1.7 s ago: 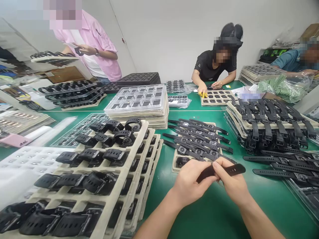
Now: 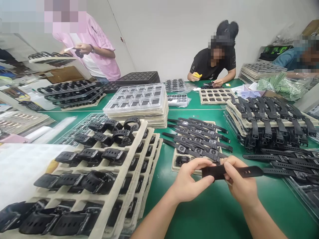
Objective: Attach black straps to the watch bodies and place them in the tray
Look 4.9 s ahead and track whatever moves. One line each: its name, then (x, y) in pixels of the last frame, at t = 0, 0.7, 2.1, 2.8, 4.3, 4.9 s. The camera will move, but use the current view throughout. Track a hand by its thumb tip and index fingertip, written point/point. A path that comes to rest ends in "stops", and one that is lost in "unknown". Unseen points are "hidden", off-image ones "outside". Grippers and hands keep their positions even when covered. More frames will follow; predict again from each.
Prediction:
black smartwatch with strap: (217, 173) (207, 175) (204, 176) (210, 188) (208, 168) (213, 164)
left hand: (212, 179)/(214, 165) (205, 167)/(205, 162) (216, 179)/(212, 171) (215, 173)/(217, 180) (209, 171)/(211, 165) (208, 175)/(218, 169)
right hand: (223, 163)/(227, 178) (215, 159)/(213, 174) (212, 162)/(201, 159) (220, 154)/(217, 158) (209, 160)/(206, 162) (216, 154)/(211, 160)

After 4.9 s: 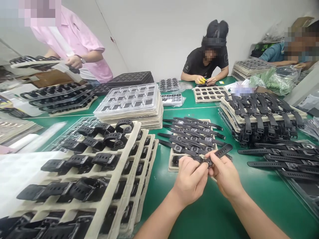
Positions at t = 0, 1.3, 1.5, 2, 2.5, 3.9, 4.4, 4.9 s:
black smartwatch with strap: (207, 162) (208, 168) stops
left hand: (203, 173)/(212, 167) (206, 173)/(203, 156) (208, 171)/(206, 160) (208, 171)/(205, 161) (206, 168)/(208, 160) (204, 168)/(203, 159) stops
right hand: (210, 152)/(206, 157) (208, 161)/(206, 159) (205, 163)/(201, 160) (206, 164)/(200, 163) (207, 163)/(202, 162) (211, 162)/(206, 164) (209, 162)/(202, 162) (211, 162)/(205, 163)

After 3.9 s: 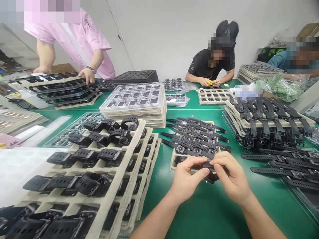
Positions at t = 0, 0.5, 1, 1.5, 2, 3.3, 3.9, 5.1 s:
right hand: (215, 165)/(210, 166) (214, 165)/(207, 164) (216, 165)/(210, 165) (216, 164)/(210, 165) (214, 165)/(208, 168) (218, 164)/(209, 158) (213, 163)/(208, 165) (208, 165)/(204, 156)

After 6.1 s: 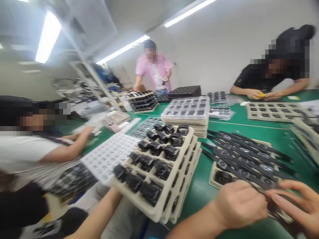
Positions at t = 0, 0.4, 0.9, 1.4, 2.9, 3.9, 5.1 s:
black smartwatch with strap: (280, 207) (285, 193) (277, 191) (270, 192) hidden hidden hidden
black smartwatch with strap: (267, 181) (267, 181) (267, 181) (267, 181) (260, 182) (266, 195) (257, 196)
left hand: (271, 210)/(261, 211) (256, 191)/(267, 195) (234, 172)/(243, 173) (237, 175)/(245, 175) (262, 184)/(262, 192) (273, 206)/(272, 194) (253, 181)/(254, 177)
right hand: (259, 185)/(262, 184) (271, 189)/(272, 183) (271, 195)/(262, 188) (286, 190)/(292, 198) (275, 184)/(265, 185) (270, 187)/(266, 187) (271, 186)/(268, 203)

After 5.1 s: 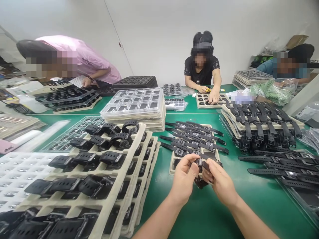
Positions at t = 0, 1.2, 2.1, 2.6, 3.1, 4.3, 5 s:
black smartwatch with strap: (201, 174) (205, 189) (212, 185) (205, 167) (210, 167) (210, 171) (212, 173)
left hand: (197, 163)/(200, 159) (213, 173)/(215, 182) (214, 173)/(220, 186) (204, 169)/(208, 161) (205, 173)/(211, 169) (207, 169)/(208, 165) (213, 178)/(211, 167)
right hand: (209, 161)/(209, 176) (212, 161)/(213, 171) (220, 150)/(218, 156) (206, 164)/(203, 161) (213, 158)/(205, 164) (209, 165)/(205, 166) (223, 168)/(214, 150)

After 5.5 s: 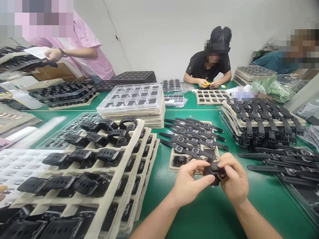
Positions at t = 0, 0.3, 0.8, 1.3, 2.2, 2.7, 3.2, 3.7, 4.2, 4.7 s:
black smartwatch with strap: (214, 172) (214, 173) (209, 168) (205, 168) (207, 169) (205, 168) stops
left hand: (215, 179)/(212, 167) (213, 178)/(212, 167) (206, 167)/(205, 157) (207, 167)/(205, 158) (207, 170)/(204, 164) (209, 174)/(205, 161) (207, 170)/(203, 158) (207, 168)/(202, 162) (209, 170)/(203, 160) (210, 170)/(206, 161)
right hand: (225, 165)/(219, 171) (224, 165)/(218, 171) (216, 163)/(209, 161) (212, 165)/(206, 164) (208, 171)/(209, 167) (214, 165)/(211, 162) (212, 165)/(211, 159) (208, 166)/(207, 163) (211, 164)/(209, 160) (209, 165)/(206, 160)

